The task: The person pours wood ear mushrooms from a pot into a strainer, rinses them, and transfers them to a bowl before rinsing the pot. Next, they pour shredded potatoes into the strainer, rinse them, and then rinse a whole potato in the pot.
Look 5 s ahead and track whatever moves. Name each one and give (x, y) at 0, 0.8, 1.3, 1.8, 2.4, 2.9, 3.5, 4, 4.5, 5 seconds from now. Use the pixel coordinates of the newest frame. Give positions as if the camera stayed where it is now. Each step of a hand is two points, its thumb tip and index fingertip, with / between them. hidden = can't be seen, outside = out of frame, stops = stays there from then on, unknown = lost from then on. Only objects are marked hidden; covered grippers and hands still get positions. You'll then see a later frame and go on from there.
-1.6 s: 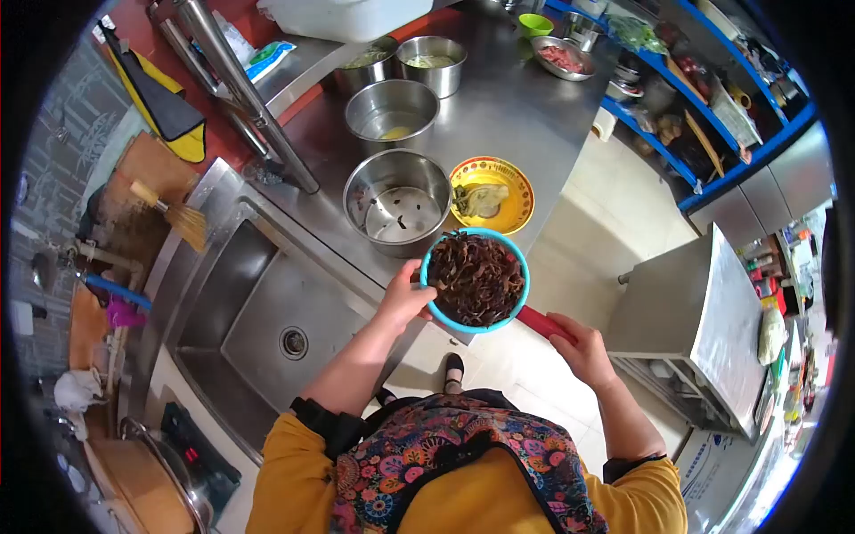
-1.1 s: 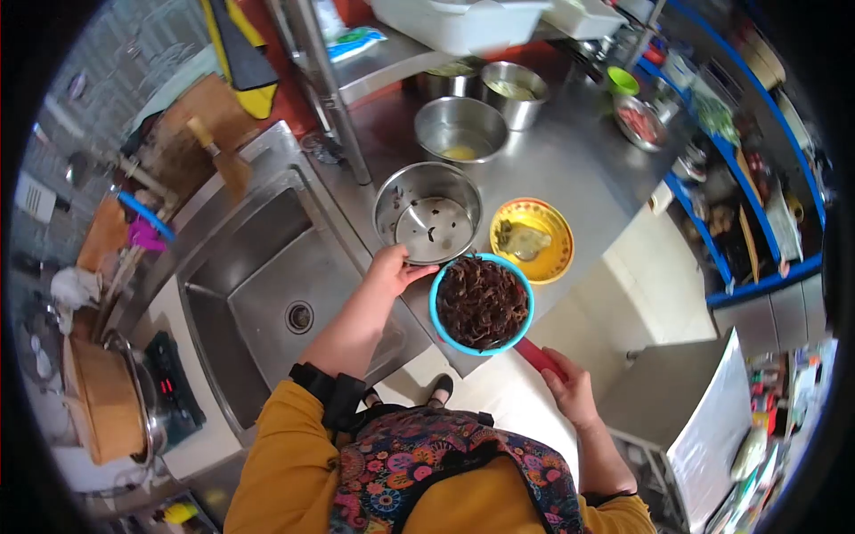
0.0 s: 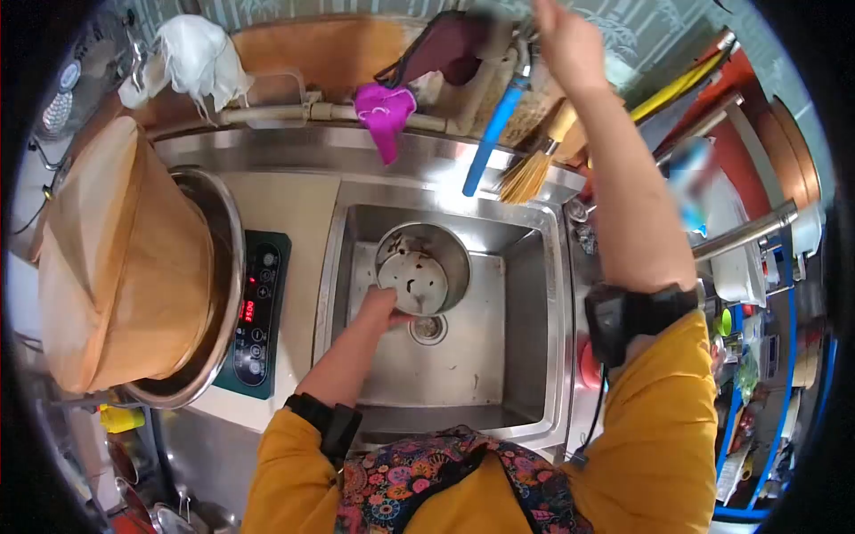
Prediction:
stainless steel pot: (422, 268) (430, 297) (414, 289) (439, 312) (635, 334) (678, 339) (672, 333) (596, 310) (397, 318) (426, 297)
left hand: (403, 291)/(406, 288) (406, 312)/(410, 316) (395, 311)/(387, 304) (416, 336)/(418, 328) (595, 358)/(599, 342) (640, 332)/(637, 327) (625, 335)/(623, 330) (550, 347)/(539, 327) (379, 344)/(386, 338) (402, 313)/(392, 294)
right hand: (529, 11)/(545, 20) (456, 170)/(468, 179) (464, 186)/(479, 194) (515, 78)/(522, 90) (632, 375)/(623, 371) (679, 378)/(687, 364) (669, 376)/(692, 360) (623, 351)/(625, 333) (521, 1)/(540, 21) (418, 304)/(412, 294)

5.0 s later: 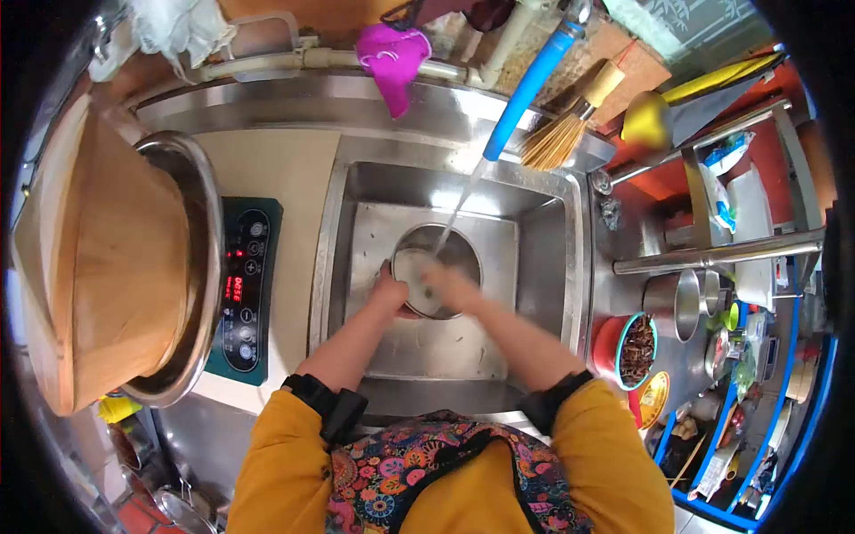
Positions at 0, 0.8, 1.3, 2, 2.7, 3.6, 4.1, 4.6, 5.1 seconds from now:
stainless steel pot: (436, 271) (449, 286) (428, 263) (428, 259) (427, 248) (458, 256) (451, 243) (421, 324) (412, 333)
maroon and gray cloth: (461, 13) (461, 13) (461, 13) (461, 13) (461, 13) (461, 13) (461, 13) (461, 13) outside
left hand: (408, 287)/(397, 263) (418, 305)/(419, 306) (403, 285)/(389, 269) (403, 254)/(391, 235) (433, 296)/(420, 290) (436, 233)/(445, 231) (438, 308)/(434, 290) (364, 311)/(377, 313) (357, 316)/(373, 319)
right hand: (426, 277)/(420, 264) (417, 283)/(418, 280) (413, 302)/(414, 297) (444, 287)/(439, 286) (461, 248)/(469, 260) (469, 304)/(495, 274) (482, 260)/(477, 266) outside (599, 34)/(593, 13)

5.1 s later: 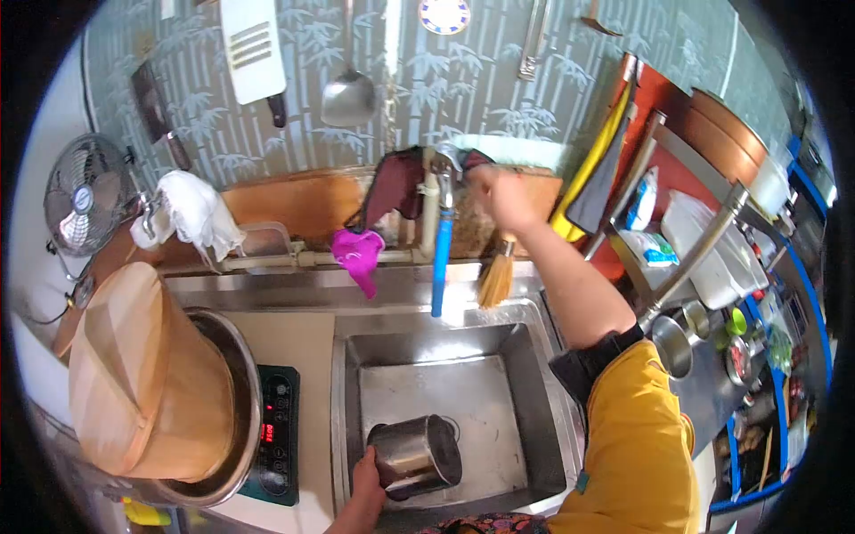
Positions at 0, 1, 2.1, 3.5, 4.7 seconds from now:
stainless steel pot: (415, 455) (400, 440) (391, 396) (445, 450) (657, 491)
red plastic water scoop: (604, 416) (604, 416) (604, 416) (604, 416) (629, 436)
maroon and gray cloth: (407, 180) (442, 429) (447, 444) (370, 188) (370, 188)
left hand: (368, 447)/(382, 449) (370, 435)/(392, 436) (374, 415)/(390, 405) (451, 493)/(451, 487) (620, 459)/(612, 451)
right hand: (482, 192)/(473, 177) (461, 401)/(438, 384) (429, 416)/(427, 399) (478, 462)/(483, 474) (680, 497)/(674, 501)

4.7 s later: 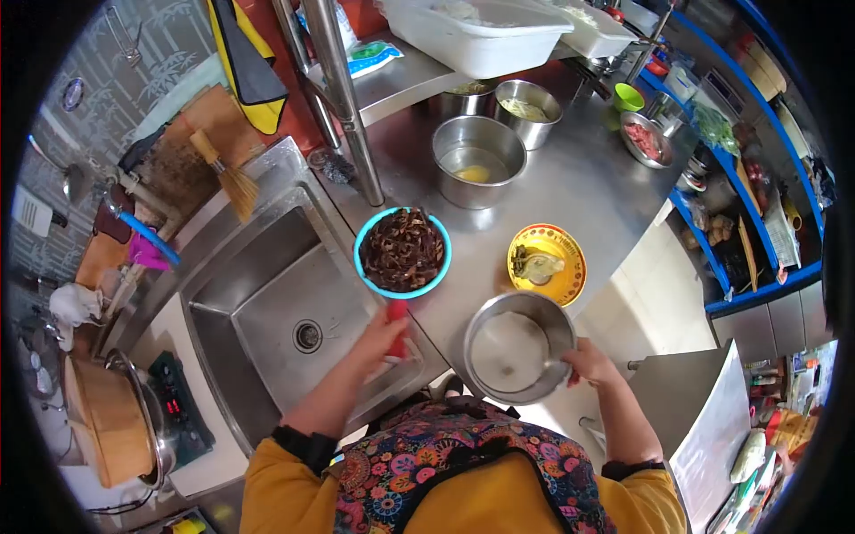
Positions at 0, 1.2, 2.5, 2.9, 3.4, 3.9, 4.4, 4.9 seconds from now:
stainless steel pot: (518, 347) (474, 273) stops
turquoise plastic strainer: (402, 251) (401, 218) (401, 218) (401, 218) (401, 218) (405, 221) (418, 193) (484, 225)
red plastic water scoop: (398, 291) (383, 248) stops
shredded wood ear mushrooms: (402, 250) (403, 218) (398, 182) (471, 227) (483, 275) (468, 276) stops
left hand: (407, 321)/(405, 311) (397, 244)/(390, 190) (391, 196)/(381, 166) (458, 255)/(453, 204) (468, 284)/(465, 272) (364, 224)/(353, 222) (370, 185)/(359, 191) (425, 224)/(424, 204)
right hand: (561, 355)/(557, 360) (413, 239)/(399, 190) (402, 188)/(395, 165) (468, 238)/(466, 203) (472, 231)/(485, 234) (441, 207)/(449, 204) (461, 181)/(465, 185) (528, 250)/(533, 219)

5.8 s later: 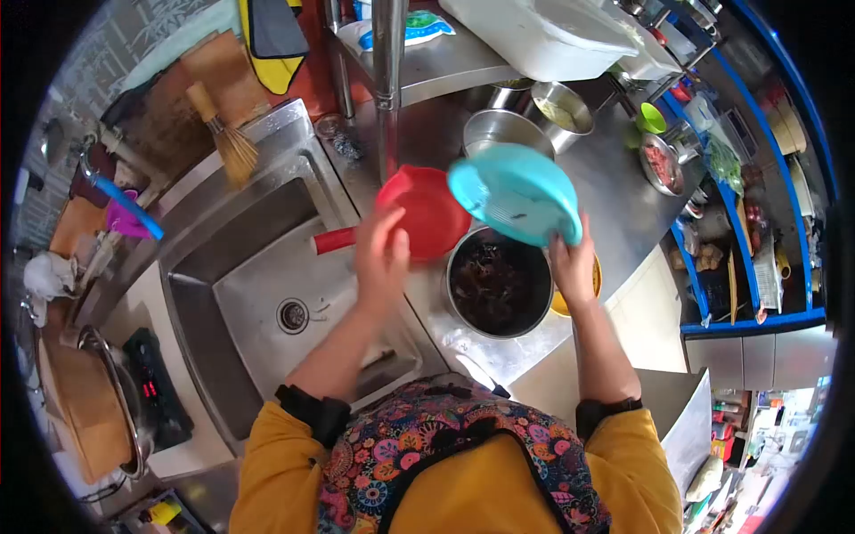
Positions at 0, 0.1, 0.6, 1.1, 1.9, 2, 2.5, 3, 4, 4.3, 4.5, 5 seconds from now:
stainless steel pot: (498, 282) (498, 282) (498, 282) (500, 282) (230, 347) (219, 327) (228, 298) (247, 316) (256, 310) stops
turquoise plastic strainer: (516, 195) (487, 179) (419, 209) stops
shredded wood ear mushrooms: (494, 283) (494, 283) (494, 283) (493, 288) (235, 347) (223, 328) (231, 299) (250, 317) (259, 313) stops
faucet with blue hose: (128, 207) (128, 207) (128, 207) (128, 207) (128, 207) (128, 207) (140, 189) (160, 176) (159, 174) (158, 172) (155, 176) (151, 181)
left hand: (399, 233)/(396, 211) (371, 218)/(372, 200) (411, 297)/(410, 287) (464, 296)/(451, 283) (235, 388)/(240, 376) (223, 364)/(228, 355) (230, 326)/(242, 326) (249, 339)/(259, 339) (248, 340)/(247, 339) (253, 343)/(253, 342) stops
right hand: (552, 234)/(562, 209) (533, 209)/(542, 189) (425, 221)/(408, 215) (535, 302)/(540, 318) (100, 252)/(108, 220) (50, 194)/(70, 157) (72, 123)/(85, 126) (126, 218)/(135, 212) (134, 214)/(143, 204) stops

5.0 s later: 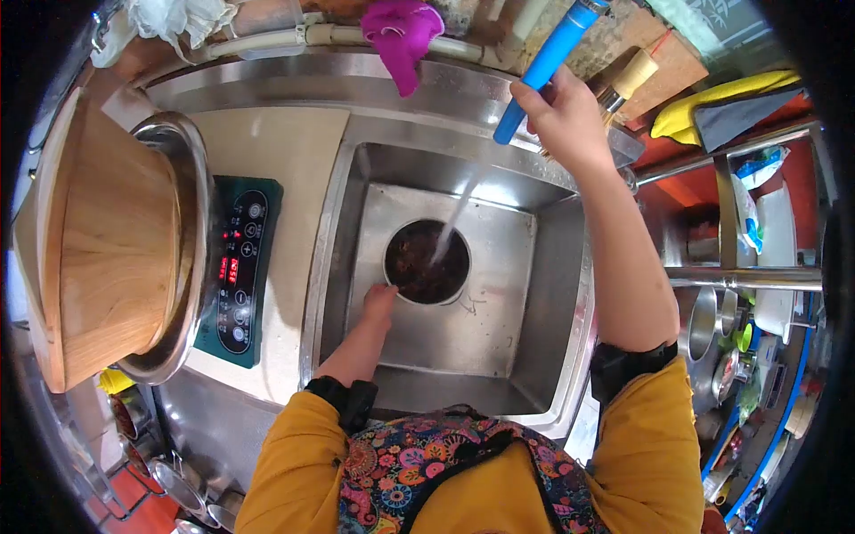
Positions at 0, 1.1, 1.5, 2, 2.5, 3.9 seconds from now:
stainless steel pot: (426, 262) (427, 262) (430, 261) (417, 251) (462, 367) (707, 392)
shredded wood ear mushrooms: (426, 264) (427, 265) (430, 262) (417, 254) (461, 368) (708, 391)
left hand: (395, 288)/(391, 286) (400, 289)/(397, 285) (409, 282)/(411, 275) (399, 281)/(402, 270) (403, 383)/(415, 363) (599, 413)/(594, 397)

